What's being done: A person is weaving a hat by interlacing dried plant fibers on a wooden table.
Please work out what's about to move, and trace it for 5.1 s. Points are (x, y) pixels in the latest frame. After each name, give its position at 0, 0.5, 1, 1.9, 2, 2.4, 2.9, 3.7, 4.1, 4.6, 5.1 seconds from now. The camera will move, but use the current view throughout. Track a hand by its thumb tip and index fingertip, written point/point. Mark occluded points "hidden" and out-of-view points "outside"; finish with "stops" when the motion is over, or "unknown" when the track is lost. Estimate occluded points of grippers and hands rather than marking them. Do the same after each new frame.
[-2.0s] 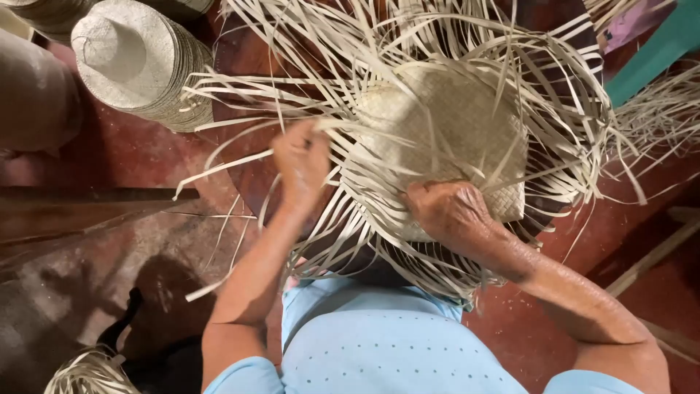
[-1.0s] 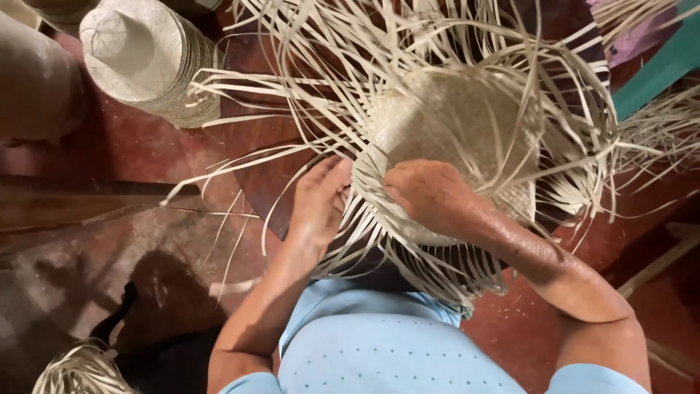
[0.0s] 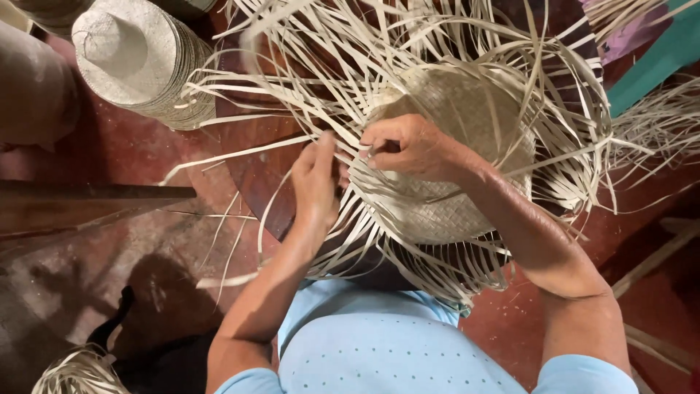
left hand: (324, 137)/(337, 153) (355, 200)/(318, 198) (349, 169)/(327, 163) (343, 170)/(339, 176) (344, 173)/(341, 173) (349, 175)/(348, 179) (353, 175)/(353, 175) (354, 167)/(356, 168) stops
right hand: (369, 160)/(364, 152) (360, 157)/(351, 157) (378, 168)/(381, 172) (357, 175)/(371, 192) (360, 172)/(370, 188) (369, 155)/(362, 148) (344, 154)/(344, 158) (344, 156)/(348, 163) (362, 181)/(363, 176) (371, 174)/(385, 178) (368, 177)/(367, 167)

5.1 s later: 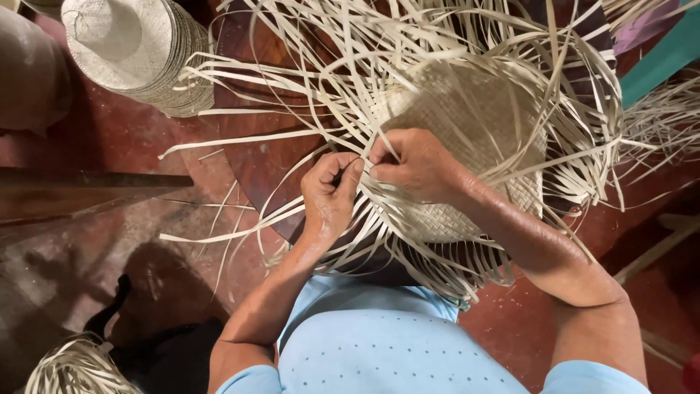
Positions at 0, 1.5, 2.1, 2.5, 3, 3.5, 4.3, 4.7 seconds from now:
left hand: (360, 161)/(362, 167) (349, 150)/(348, 172) (357, 154)/(354, 171) (362, 157)/(357, 172) (361, 154)/(359, 166) (367, 156)/(363, 162) (368, 147)/(371, 158) (372, 151)/(371, 160)
right hand: (373, 172)/(372, 162) (378, 164)/(382, 166) (391, 171)/(400, 167) (384, 171)/(405, 180) (388, 172)/(387, 174) (368, 125)/(339, 118) (381, 175)/(383, 171) (396, 162)/(395, 173)

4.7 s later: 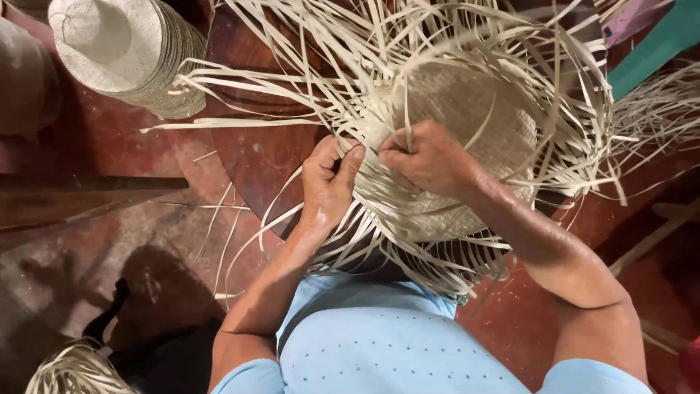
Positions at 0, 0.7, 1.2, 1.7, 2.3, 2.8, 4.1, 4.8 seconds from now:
left hand: (362, 147)/(361, 156) (367, 155)/(361, 158) (363, 146)/(359, 161) (358, 144)/(356, 156) (359, 139)/(350, 161) (365, 139)/(361, 148) (357, 134)/(349, 130) (371, 138)/(347, 124)
right hand: (386, 157)/(385, 168) (372, 138)/(387, 160) (360, 138)/(379, 143) (361, 132)/(382, 137) (485, 109)/(598, 13) (382, 184)/(384, 146) (406, 207)/(408, 209) (371, 140)/(342, 123)

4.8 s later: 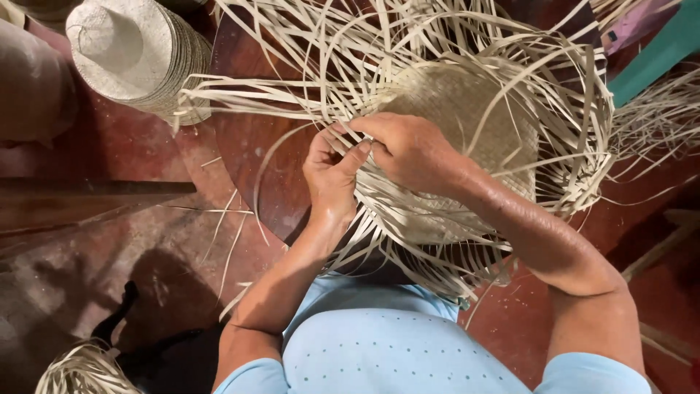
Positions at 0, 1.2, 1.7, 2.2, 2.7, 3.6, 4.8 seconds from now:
left hand: (372, 141)/(348, 128) (354, 162)/(338, 146) (352, 161)/(342, 166) (355, 171)/(351, 176) (350, 172)/(349, 176) (353, 169)/(351, 178) (355, 162)/(355, 163)
right hand: (372, 143)/(343, 127) (368, 163)/(376, 174) (362, 168)/(363, 174) (365, 166)/(364, 169) (344, 159)/(342, 159) (344, 152)/(342, 155) (375, 170)/(385, 166)

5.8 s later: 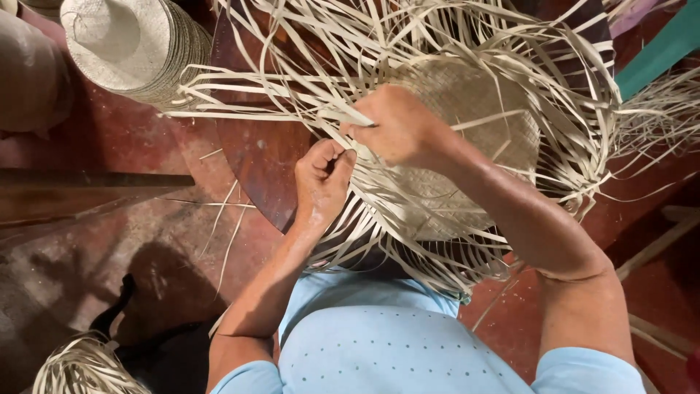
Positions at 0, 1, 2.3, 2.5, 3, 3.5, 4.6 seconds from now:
left hand: (352, 155)/(344, 166) (349, 149)/(350, 159) (356, 151)/(347, 166) (358, 146)/(355, 160) (363, 140)/(365, 146) (369, 136)/(368, 153) (362, 134)/(350, 161)
right hand: (355, 134)/(357, 148) (384, 163)/(407, 167) (363, 134)/(368, 145) (355, 130)/(359, 135) (371, 169)/(400, 169) (398, 158)/(404, 159) (363, 108)/(356, 116)

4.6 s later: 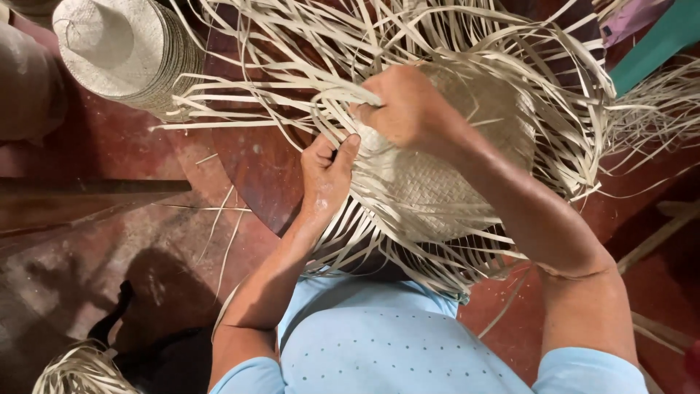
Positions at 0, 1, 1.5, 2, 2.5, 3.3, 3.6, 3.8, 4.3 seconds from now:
left hand: (354, 136)/(343, 164) (354, 137)/(355, 149) (369, 136)/(366, 145) (366, 136)/(361, 148) (280, 85)/(291, 90) (326, 146)/(328, 142) (359, 131)/(338, 123) (362, 126)/(347, 121) (343, 123)/(345, 143)
right hand: (355, 111)/(348, 119) (369, 137)/(371, 139) (501, 103)/(511, 88) (393, 188)/(406, 171) (422, 191)/(427, 210) (375, 147)/(370, 146) (367, 118)/(341, 113) (361, 131)/(358, 118) (302, 321)/(254, 298)

